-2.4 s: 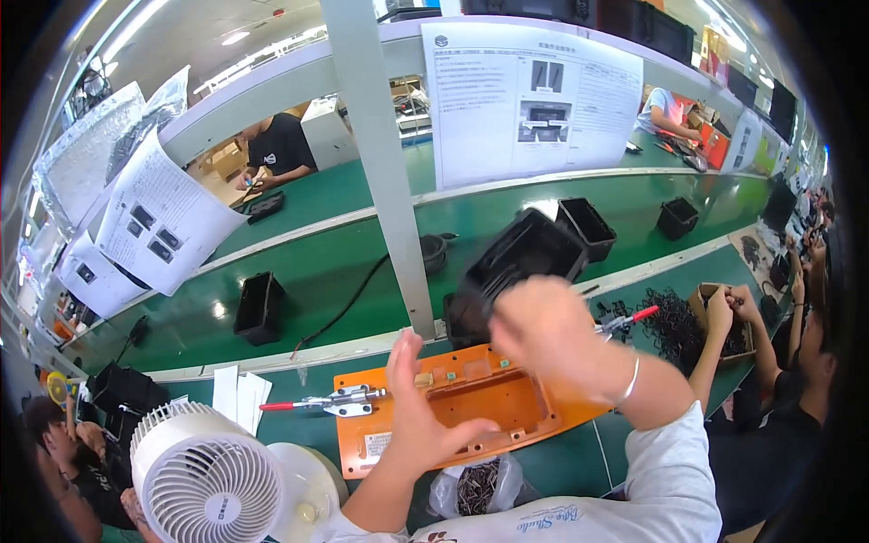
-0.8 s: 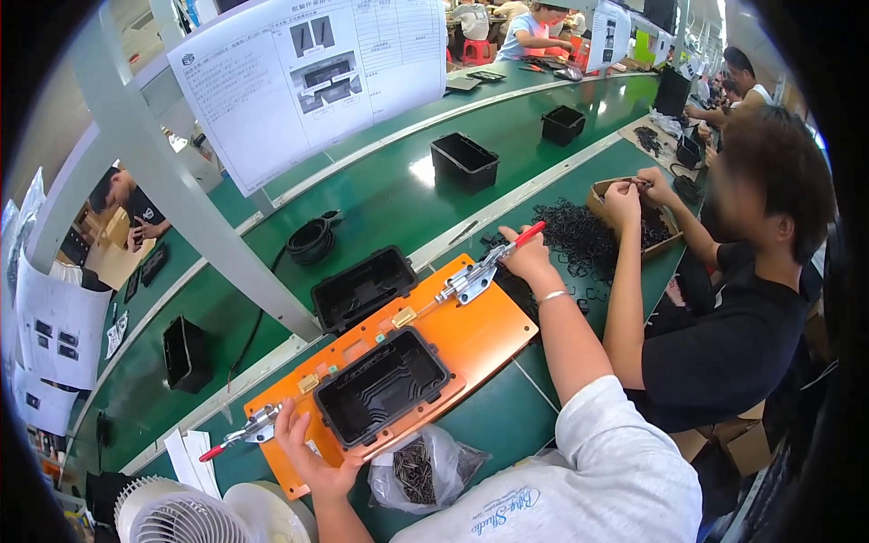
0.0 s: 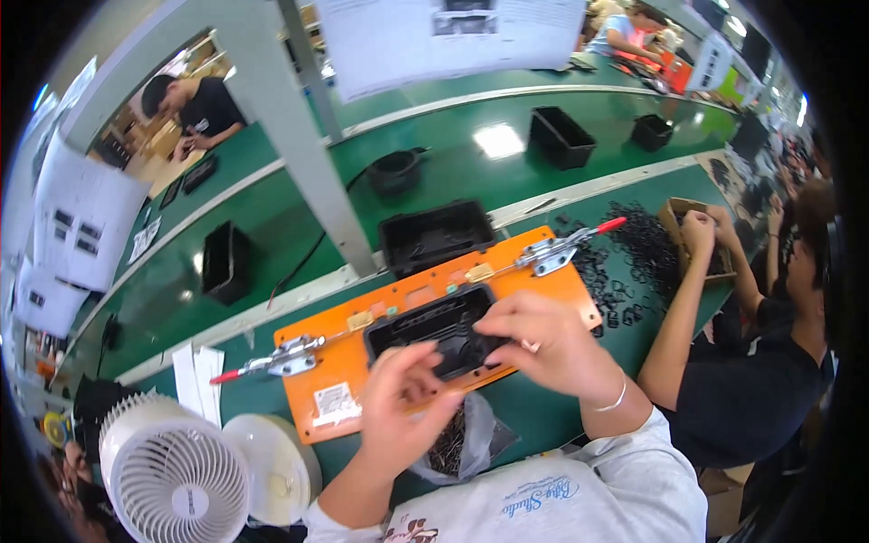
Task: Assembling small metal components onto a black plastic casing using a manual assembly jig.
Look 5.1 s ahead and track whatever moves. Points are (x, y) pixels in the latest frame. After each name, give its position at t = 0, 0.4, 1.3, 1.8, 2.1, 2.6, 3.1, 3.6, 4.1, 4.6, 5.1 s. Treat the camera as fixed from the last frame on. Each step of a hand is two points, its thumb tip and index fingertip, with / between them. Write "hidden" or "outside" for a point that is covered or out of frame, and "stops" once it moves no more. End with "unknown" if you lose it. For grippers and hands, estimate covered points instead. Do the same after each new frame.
small black plastic latch: hidden (380, 351) (413, 367) (382, 340) (355, 345) (335, 339) (353, 331) (377, 305) stops
small black plastic latch: (486, 341) (447, 328) (439, 360) (487, 280) (481, 257) (469, 273) (463, 275) stops
left hand: (446, 389)/(426, 358) (399, 357)/(391, 325) (419, 366)/(429, 356) (387, 353)/(381, 310) (360, 352)/(356, 331) (330, 348)/(328, 325) (352, 339)/(344, 320) (374, 309)/(374, 298) (379, 309)/(379, 296) (440, 449)/(440, 441) (461, 434)/(454, 426)
right hand: (499, 351)/(486, 325) (436, 356)/(419, 323) (440, 376)/(428, 353) (484, 291)/(468, 265) (484, 259)/(473, 253) (467, 277)/(463, 267) (462, 279)/(462, 269) (466, 328)/(463, 296) (450, 381)/(451, 362) (461, 441)/(455, 435) (465, 430)/(464, 423)

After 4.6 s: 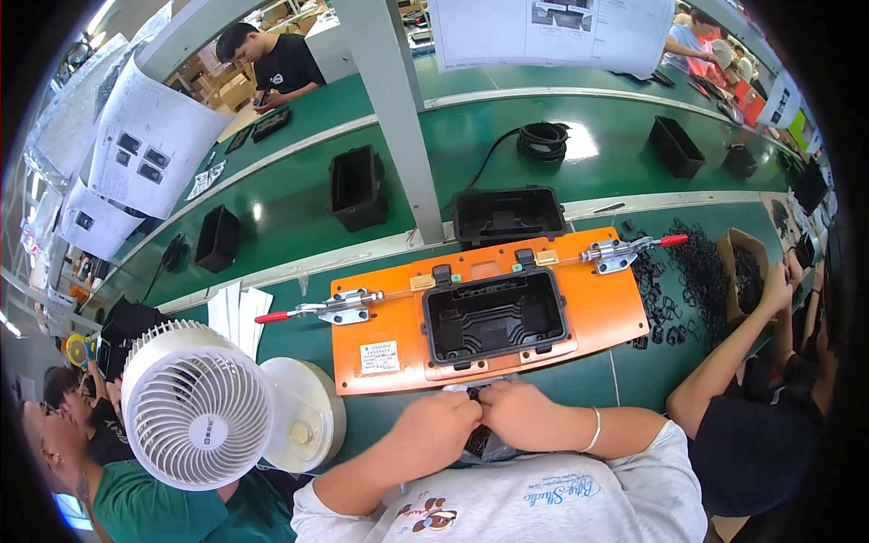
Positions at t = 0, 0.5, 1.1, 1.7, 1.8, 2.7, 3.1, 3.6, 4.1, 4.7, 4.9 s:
red-handled toggle clamp lever: (671, 240) (671, 240) (671, 240) (671, 240) (671, 240) (672, 241) (572, 238) (671, 235) (669, 241) stops
red-handled toggle clamp lever: (273, 318) (273, 318) (273, 318) (273, 318) (273, 318) (273, 318) (273, 318) (273, 318) (271, 314) (279, 269) (351, 272)
thin metal pin: hidden (484, 408) (426, 282) (426, 283) (426, 283) (423, 281) (423, 281) (423, 281) (423, 281) hidden hidden
thin metal pin: hidden (492, 402) (547, 258) (547, 257) (547, 257) (547, 257) hidden hidden hidden hidden hidden
left hand: (472, 424)/(474, 416) (498, 411)/(493, 401) (419, 290)/(422, 273) (417, 291)/(424, 266) (414, 293)/(424, 267) (533, 291)/(513, 239) (533, 296)/(515, 244) (301, 312)/(302, 304) (261, 297)/(269, 298) (280, 253)/(296, 277) (365, 255)/(354, 282)
right hand: (492, 421)/(488, 414) (504, 407)/(505, 399) (561, 260)/(562, 253) (576, 271)/(570, 256) (603, 262)/(606, 240) (695, 213)/(683, 225) (575, 218)/(592, 233) (648, 192)/(667, 183) (448, 280)/(447, 261) stops

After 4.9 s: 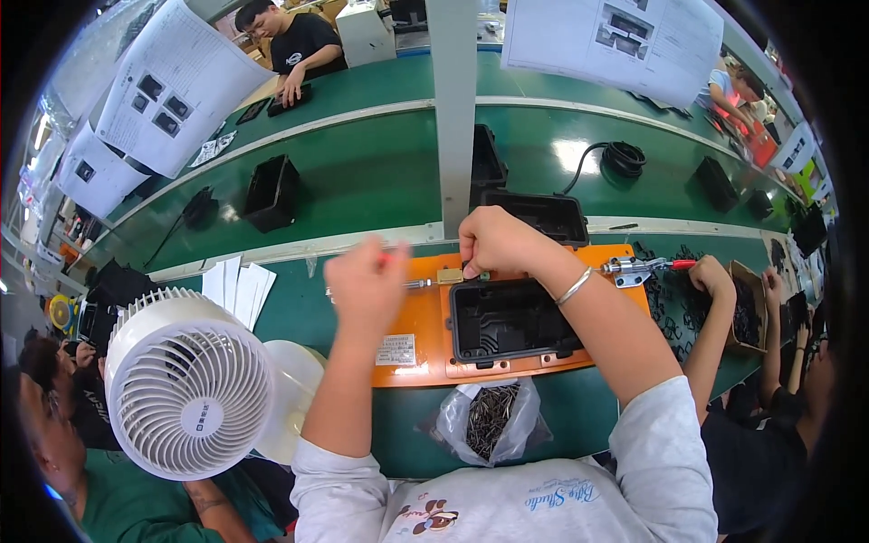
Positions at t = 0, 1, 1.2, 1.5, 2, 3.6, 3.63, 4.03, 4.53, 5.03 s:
black plastic casing: (516, 320) (516, 320) (516, 320) (516, 320) (614, 187) (682, 185) stops
black plastic casing: (486, 160) (486, 160) (486, 160) (486, 160) (486, 160) (540, 295) (526, 302) (538, 307) (518, 318) (518, 318)
red-handled toggle clamp lever: (386, 255) (288, 275) (277, 296) stops
left hand: (393, 241)/(378, 268) (258, 249)/(271, 254) (271, 277)/(260, 290) (427, 299)/(398, 297) (463, 343)/(443, 336) (426, 342)/(438, 290) (375, 337)/(429, 278) (495, 370)/(484, 269) (483, 401)/(459, 347) (473, 432)/(476, 429)
right hand: (470, 275)/(473, 259) (484, 266)/(486, 258) (488, 259)/(492, 250) (576, 299)/(601, 274) (659, 197)/(666, 202) (530, 385)/(525, 333) (548, 385)/(546, 331) (573, 353)/(557, 336) (524, 364)/(528, 331) (503, 430)/(500, 427)

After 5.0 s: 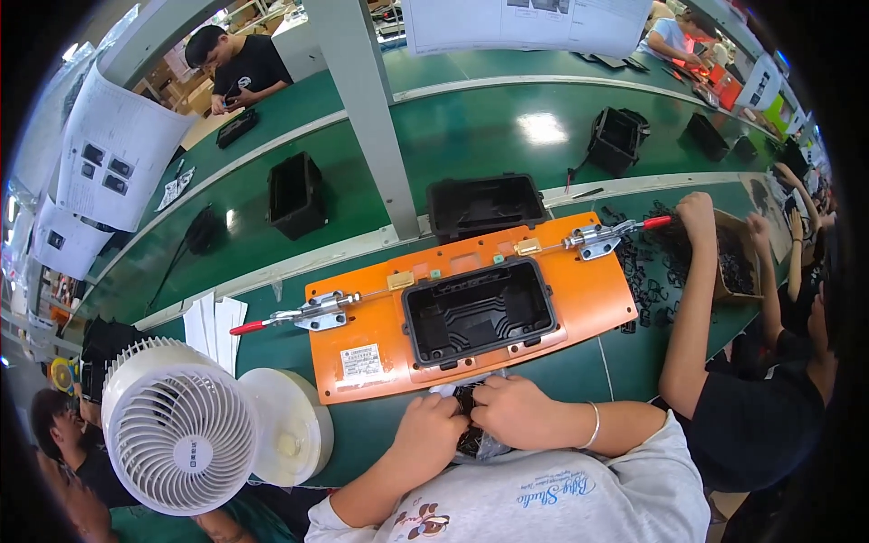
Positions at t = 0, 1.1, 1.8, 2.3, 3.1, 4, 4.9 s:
small black plastic latch: hidden hidden hidden hidden (454, 338) (429, 306) (376, 285)
small black plastic latch: hidden hidden hidden hidden (564, 299) (513, 286) (555, 228)
left hand: (459, 430)/(462, 426) (394, 281)/(391, 276) (391, 290)/(394, 277) (385, 295)/(390, 281) (490, 346)/(473, 297) (438, 314)/(429, 284) (389, 290)/(381, 270)
right hand: (488, 424)/(485, 421) (533, 254)/(528, 244) (551, 280)/(551, 250) (611, 255)/(624, 236) (564, 298)/(562, 280) (510, 277)/(493, 263) (546, 229)/(537, 208)

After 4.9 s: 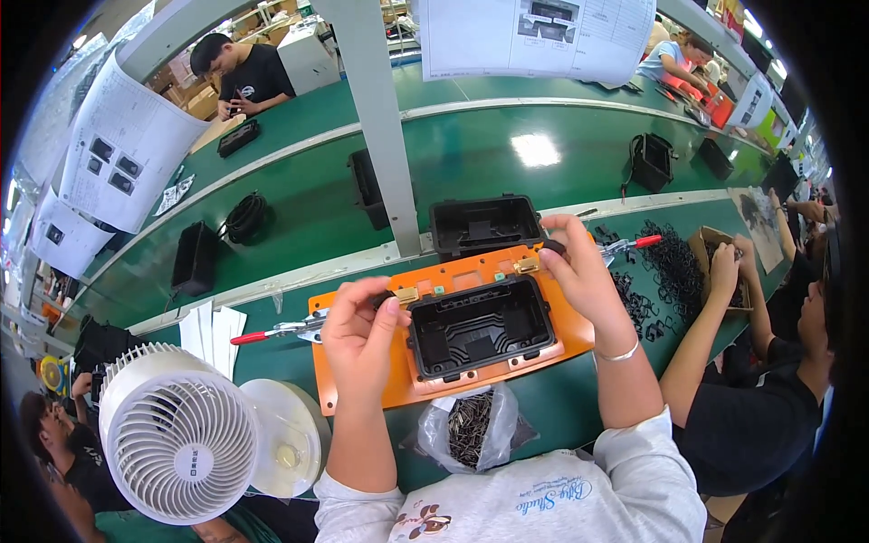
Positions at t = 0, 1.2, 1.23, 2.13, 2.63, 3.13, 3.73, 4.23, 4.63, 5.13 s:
red-handled toggle clamp lever: (646, 242) (646, 242) (646, 242) (637, 240) (640, 241) (651, 221) (604, 203) (653, 228) (646, 240) (646, 240)
red-handled toggle clamp lever: (248, 338) (248, 338) (248, 338) (248, 338) (248, 338) (248, 338) (248, 338) (248, 338) (255, 333) (242, 319)
small black plastic latch: (382, 300) (389, 291) (392, 291) (428, 284) stops
small black plastic latch: (553, 247) (509, 265) stops
left hand: (395, 305)/(387, 285) (392, 303)/(386, 285) (395, 302)/(390, 285) (417, 284)/(412, 281) (415, 285)/(408, 277) (447, 274)/(434, 247) (510, 289)/(494, 251) (320, 299)/(308, 287) (227, 325)/(234, 324) (202, 297)/(217, 300)
right hand: (544, 248)/(536, 228) (511, 270)/(509, 255) (511, 271)/(509, 254) (627, 234)/(633, 226) (653, 224)/(656, 232) (681, 196)/(667, 196) (599, 191)/(602, 217) (653, 167)/(662, 172) (429, 287)/(428, 267) (433, 303)/(429, 273)

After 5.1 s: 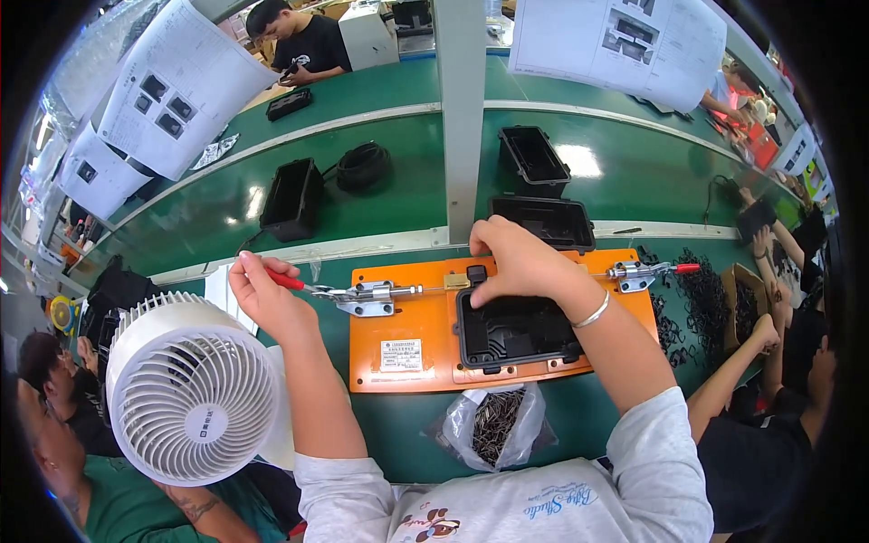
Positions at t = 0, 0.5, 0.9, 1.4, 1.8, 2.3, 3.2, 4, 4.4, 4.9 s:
black plastic casing: (523, 326) (521, 328) (519, 327) (517, 327) (517, 327) (517, 327) (519, 322) (682, 160) (674, 150) (674, 150)
black plastic casing: (534, 160) (534, 160) (534, 160) (534, 160) (534, 160) (534, 160) (534, 160) (534, 160) (607, 155) (628, 138)
red-handled toggle clamp lever: (284, 280) (315, 250) (366, 263) (328, 261) (333, 259) (392, 268) (281, 303) stops
left hand: (243, 252)/(258, 257) (344, 243)/(348, 256) (385, 246)/(381, 266) (349, 243)/(350, 258) (357, 242)/(358, 259) (408, 255)/(399, 274) (273, 286)/(254, 286) (504, 303)/(487, 268) (525, 310)/(515, 283) (543, 320)/(512, 253)
right hand: (479, 294)/(479, 263) (477, 298)/(479, 262) (480, 296)/(481, 265) (491, 281)/(494, 271) (486, 281)/(495, 273) (482, 282)/(493, 276) (549, 287)/(570, 254) (690, 193)/(691, 201) (620, 183)/(627, 173) (583, 165)/(594, 168)

